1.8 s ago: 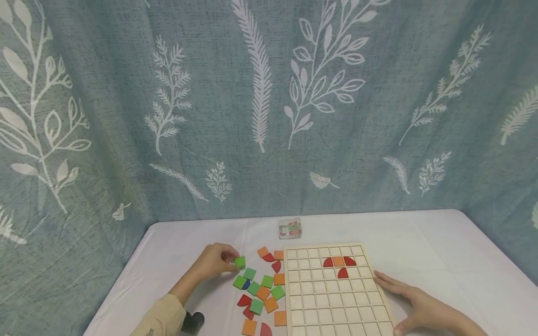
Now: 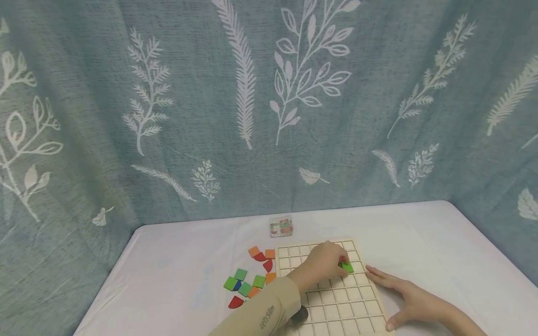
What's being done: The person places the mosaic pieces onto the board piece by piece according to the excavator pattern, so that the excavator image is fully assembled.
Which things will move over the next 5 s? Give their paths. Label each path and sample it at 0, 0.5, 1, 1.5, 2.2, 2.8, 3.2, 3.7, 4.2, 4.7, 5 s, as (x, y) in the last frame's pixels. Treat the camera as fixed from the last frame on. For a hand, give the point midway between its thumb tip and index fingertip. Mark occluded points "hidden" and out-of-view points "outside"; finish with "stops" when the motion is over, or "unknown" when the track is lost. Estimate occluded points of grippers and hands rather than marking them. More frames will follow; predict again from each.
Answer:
teal green square tile: (240, 274) (240, 274) (240, 274) (240, 274) (241, 274) (242, 270) (246, 261) (312, 266) (350, 276) stops
left hand: (334, 267) (333, 271) (321, 261) (248, 258) (234, 271) (234, 269) (240, 261) (301, 266) (338, 275) stops

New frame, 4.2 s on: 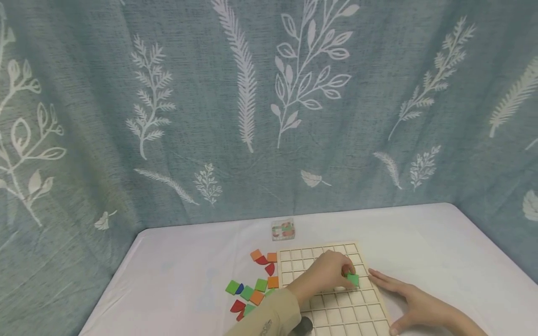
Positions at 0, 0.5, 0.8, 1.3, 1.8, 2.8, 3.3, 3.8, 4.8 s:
bright green square tile: (271, 295) (271, 295) (271, 295) (271, 295) (271, 295) (271, 294) (272, 295) (272, 285) (332, 282)
left hand: (341, 278) (344, 280) (342, 281) (341, 283) (304, 263) (264, 293) (263, 296) (265, 284) (321, 280)

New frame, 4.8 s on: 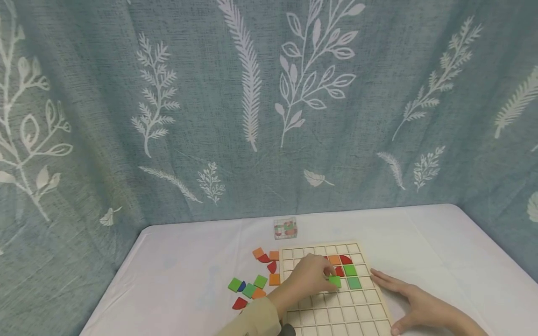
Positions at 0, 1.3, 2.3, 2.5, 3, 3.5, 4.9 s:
teal green square tile: (249, 290) (249, 290) (249, 290) (249, 290) (249, 290) (249, 289) (326, 284)
left hand: (323, 280) (328, 283) (249, 283) (244, 287) (241, 287) (242, 287) (315, 282)

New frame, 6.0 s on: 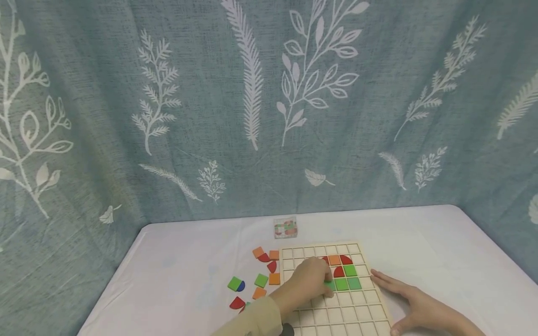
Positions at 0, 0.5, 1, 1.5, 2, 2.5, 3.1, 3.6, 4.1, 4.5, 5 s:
teal green square tile: (250, 310) (250, 310) (250, 310) (250, 310) (251, 311) (253, 310) (259, 292) (300, 272) (320, 267) (316, 266) (315, 281)
left hand: (319, 284) (304, 271) (250, 263) (233, 294) (241, 305) (246, 307) (253, 289) (290, 270) (308, 265) (306, 265) (305, 279)

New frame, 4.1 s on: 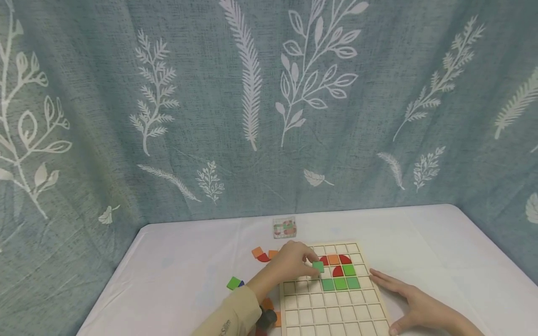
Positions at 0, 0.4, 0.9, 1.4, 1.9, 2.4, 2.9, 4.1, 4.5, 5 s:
teal green square tile: (319, 267) (315, 266) (314, 281) (315, 285) stops
bright green square tile: (260, 281) (260, 281) (260, 281) (260, 281) (260, 281) (260, 281) (260, 282) (275, 271) (286, 269) (290, 269)
left hand: (307, 265) (305, 265) (304, 279) (303, 283) (305, 285) (266, 270) (252, 278) (266, 269) (278, 268) (281, 268)

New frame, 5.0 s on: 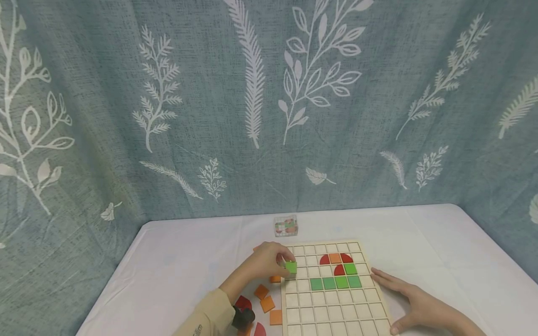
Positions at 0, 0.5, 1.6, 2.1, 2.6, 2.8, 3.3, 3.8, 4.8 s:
teal green square tile: (316, 284) (316, 284) (316, 284) (316, 284) (317, 284) (317, 285) (318, 285) (317, 284) (324, 268)
bright green square tile: (291, 267) (290, 269) hidden (267, 271) stops
left hand: (282, 266) (282, 267) (283, 272) (305, 284) (307, 284) (307, 283) (307, 282) (308, 283) (313, 266)

